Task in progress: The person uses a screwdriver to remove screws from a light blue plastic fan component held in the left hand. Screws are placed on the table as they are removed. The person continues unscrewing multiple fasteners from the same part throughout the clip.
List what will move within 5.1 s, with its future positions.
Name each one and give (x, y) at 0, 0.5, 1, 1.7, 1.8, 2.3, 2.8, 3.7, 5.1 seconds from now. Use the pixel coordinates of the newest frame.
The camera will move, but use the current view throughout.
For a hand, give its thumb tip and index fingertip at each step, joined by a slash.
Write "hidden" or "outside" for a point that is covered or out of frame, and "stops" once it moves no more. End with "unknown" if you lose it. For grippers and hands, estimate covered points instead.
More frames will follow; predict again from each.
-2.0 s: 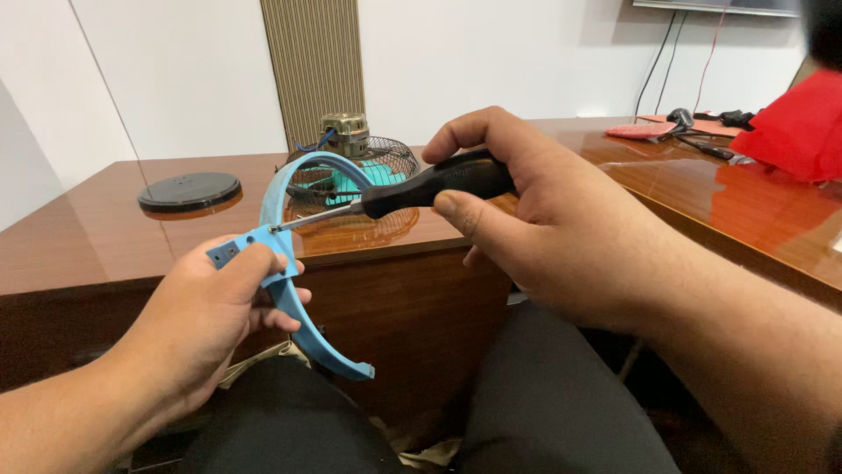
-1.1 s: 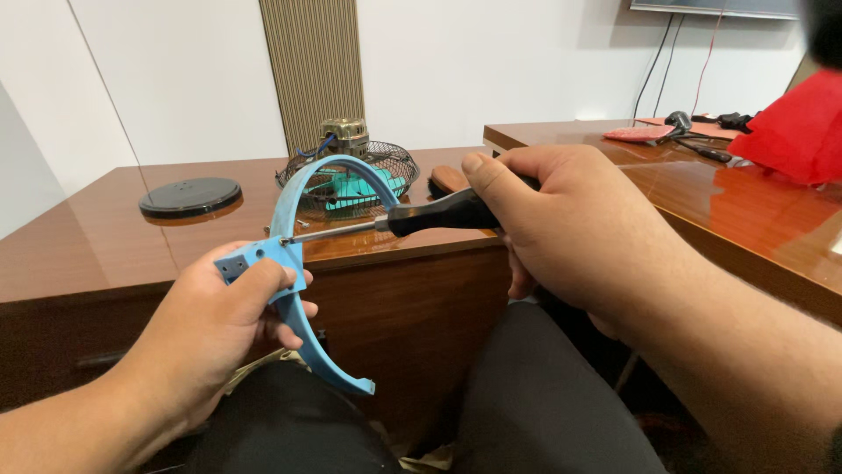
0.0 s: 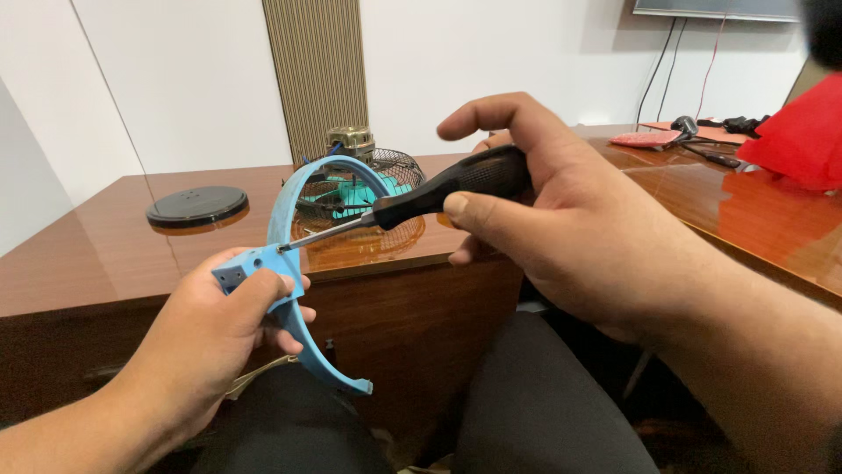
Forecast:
light blue plastic fan bracket: (280, 263) (276, 255) (289, 261) (244, 232) (238, 228) (262, 241) (260, 243) (265, 240) (255, 236)
black-handled screwdriver: (409, 204) (415, 215) (431, 217) (401, 190) (400, 187) (413, 196) (407, 177) (412, 187) (399, 206)
small metal screw: (283, 248) (278, 238) (293, 245) (241, 214) (234, 209) (261, 224) (258, 226) (263, 224) (254, 223)
left hand: (286, 282)/(295, 285) (285, 270)/(295, 266) (298, 278)/(307, 274) (253, 251)/(274, 251) (244, 242)/(265, 238) (271, 255)/(285, 251) (269, 253)/(282, 249) (272, 252)/(288, 256) (258, 247)/(277, 257)
right hand: (449, 206)/(437, 138) (498, 144)/(482, 204) (511, 139)/(492, 194) (476, 168)/(469, 155) (476, 163)/(469, 153) (495, 126)/(477, 171) (459, 153)/(458, 107) (489, 119)/(470, 162) (489, 112)/(447, 188)

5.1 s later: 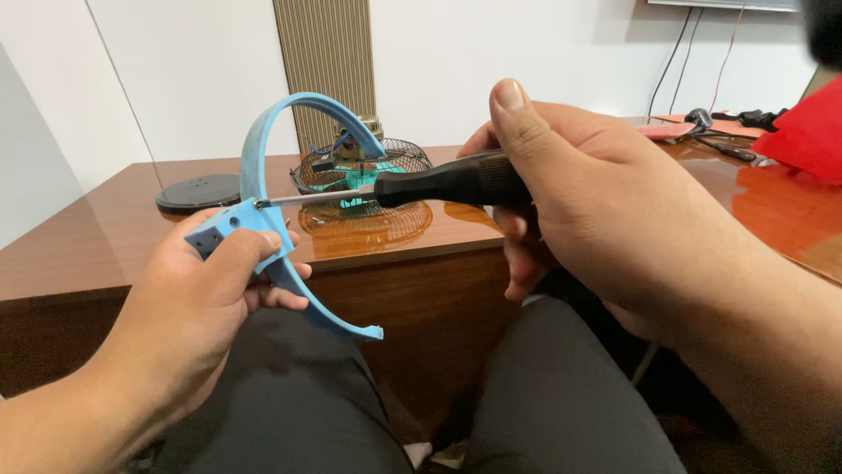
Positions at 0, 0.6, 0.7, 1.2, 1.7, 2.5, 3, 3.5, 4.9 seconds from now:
black-handled screwdriver: (408, 190) (404, 171) (405, 169) (400, 172) (409, 188) (396, 165) (407, 165) (407, 177) (406, 183)
right hand: (505, 91)/(458, 172) (463, 167)/(459, 133) (463, 163)/(455, 123) (462, 200)/(447, 148) (518, 86)/(478, 159) (451, 160)/(440, 114) (467, 119)/(453, 114) (467, 125)/(453, 153) (477, 120)/(459, 164)

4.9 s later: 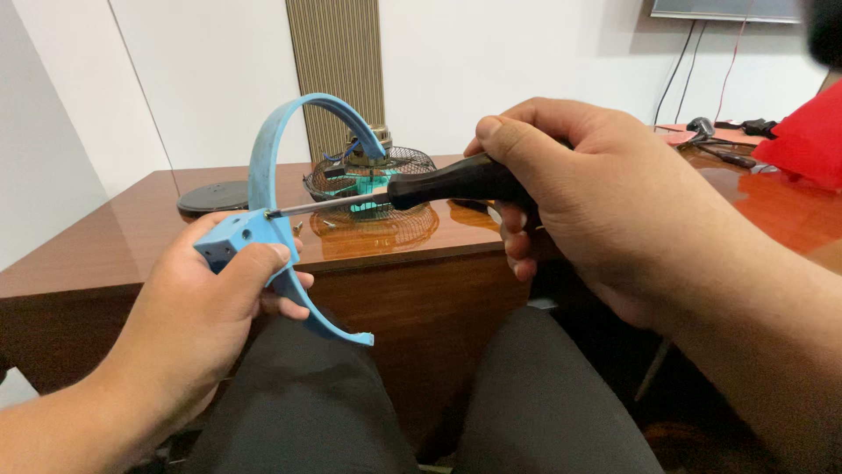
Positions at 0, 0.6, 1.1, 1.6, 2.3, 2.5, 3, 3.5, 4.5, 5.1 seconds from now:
light blue plastic fan bracket: (270, 233) (268, 233) (271, 233) (277, 239) (277, 242) (278, 243) (275, 236) (272, 237) (287, 248) (282, 244)
black-handled screwdriver: (417, 190) (413, 172) (418, 180) (419, 200) (412, 180) (414, 179) (417, 202) (412, 196) (430, 194) (425, 195)
small metal screw: (270, 215) (268, 215) (273, 218) (279, 223) (276, 226) (279, 229) (277, 222) (274, 223) (291, 232) (284, 227)
left hand: (282, 246)/(288, 245) (276, 250)/(284, 252) (279, 245)/(289, 250) (291, 249)/(304, 247) (289, 254)/(300, 256) (292, 255)/(301, 258) (286, 250)/(298, 246) (285, 246)/(297, 251) (299, 260)/(308, 250) (292, 257)/(302, 254)
right hand: (487, 129)/(469, 172) (469, 153)/(463, 105) (473, 104)/(451, 136) (467, 145)/(472, 187) (464, 178)/(451, 140) (473, 140)/(454, 114) (495, 149)/(480, 198) (458, 176)/(449, 150) (492, 134)/(479, 127) (488, 185)/(476, 128)

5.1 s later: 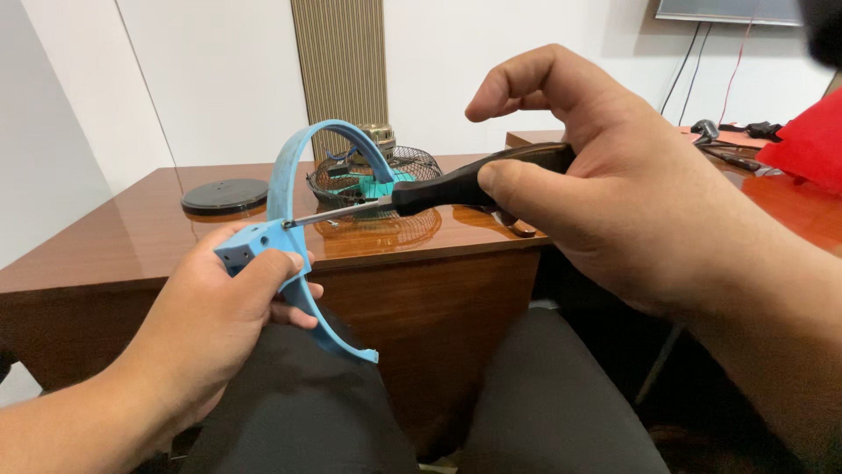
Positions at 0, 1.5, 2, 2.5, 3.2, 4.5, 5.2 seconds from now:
light blue plastic fan bracket: (284, 241) (282, 237) (278, 231) (273, 228) (277, 234) (269, 227) (277, 234)
black-handled screwdriver: (429, 194) (424, 186) (422, 201) (415, 206) (423, 176) (410, 193) (420, 199)
small metal screw: (287, 224) (284, 223) (279, 214) (274, 213) (279, 217) (270, 212) (278, 218)
left hand: (294, 254)/(304, 251) (293, 251)/(302, 248) (283, 243)/(296, 245) (282, 239)/(293, 242) (288, 246)/(298, 247) (278, 236)/(290, 248) (284, 245)/(297, 246)
right hand: (492, 184)/(481, 126) (478, 181)/(468, 104) (503, 113)/(485, 142) (453, 158)/(469, 195) (466, 176)/(479, 120) (456, 185)/(454, 164) (490, 128)/(461, 166)

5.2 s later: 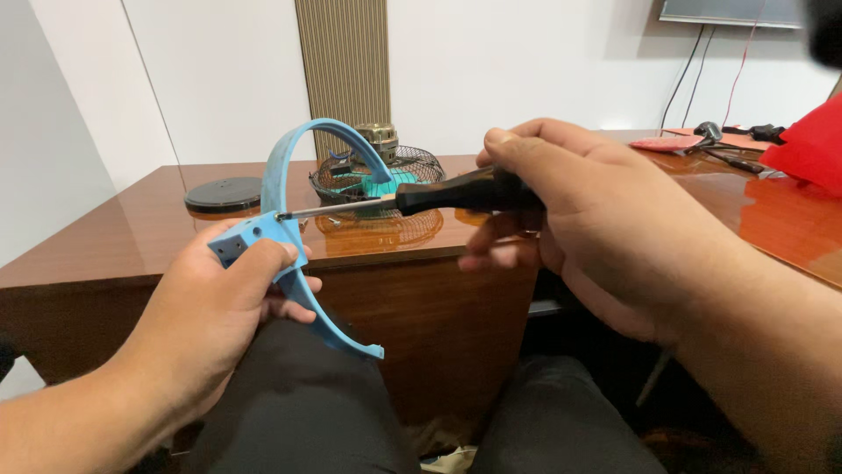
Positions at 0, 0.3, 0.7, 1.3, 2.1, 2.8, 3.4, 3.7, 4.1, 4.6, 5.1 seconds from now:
light blue plastic fan bracket: (280, 232) (278, 226) (298, 244) (301, 251) (299, 248) (287, 257) (290, 236) (285, 236) (274, 207) (255, 214) (278, 226)
black-handled screwdriver: (422, 198) (413, 216) (434, 248) (435, 204) (435, 195) (406, 221) (400, 245) (390, 246) (360, 203) (353, 202) (346, 201)
small metal screw: (282, 216) (278, 213) (303, 229) (304, 239) (304, 236) (282, 226) (284, 207) (273, 211) (259, 185) (267, 196) (271, 203)
left hand: (287, 243)/(300, 244) (284, 237)/(300, 248) (307, 256)/(317, 264) (312, 258)/(314, 276) (309, 260)/(312, 267) (287, 234)/(295, 256) (285, 213)/(297, 235) (277, 218)/(291, 233) (263, 200)/(275, 204) (243, 198)/(258, 213) (268, 215)/(274, 232)
right hand: (493, 128)/(464, 165) (488, 180)/(483, 229) (493, 227)/(493, 254) (497, 183)/(509, 150) (487, 150)/(487, 147) (465, 218)/(459, 219) (440, 258)/(438, 276) (422, 272)/(422, 246) (399, 228)/(392, 202) (386, 218)/(387, 204) (373, 211)/(371, 194)

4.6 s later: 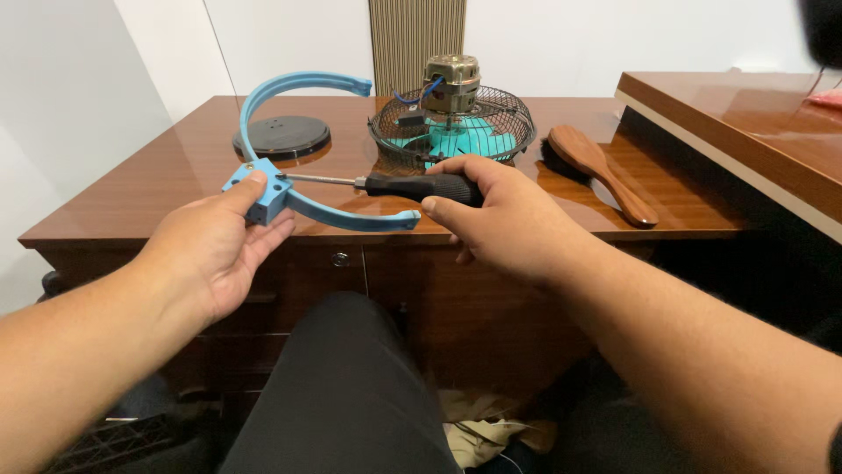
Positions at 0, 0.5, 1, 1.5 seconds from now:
light blue plastic fan bracket: (270, 192) (297, 205) (292, 209) (297, 224)
black-handled screwdriver: (385, 186) (377, 183) (412, 185) (404, 201)
small metal screw: (280, 176) (286, 185) (342, 186) (342, 188)
left hand: (255, 174)/(274, 190) (285, 192)/(293, 211) (279, 216)/(283, 223) (282, 208)/(271, 205)
right hand: (426, 209)/(427, 188) (410, 198)/(408, 174) (433, 195)/(436, 176) (426, 217)/(454, 202)

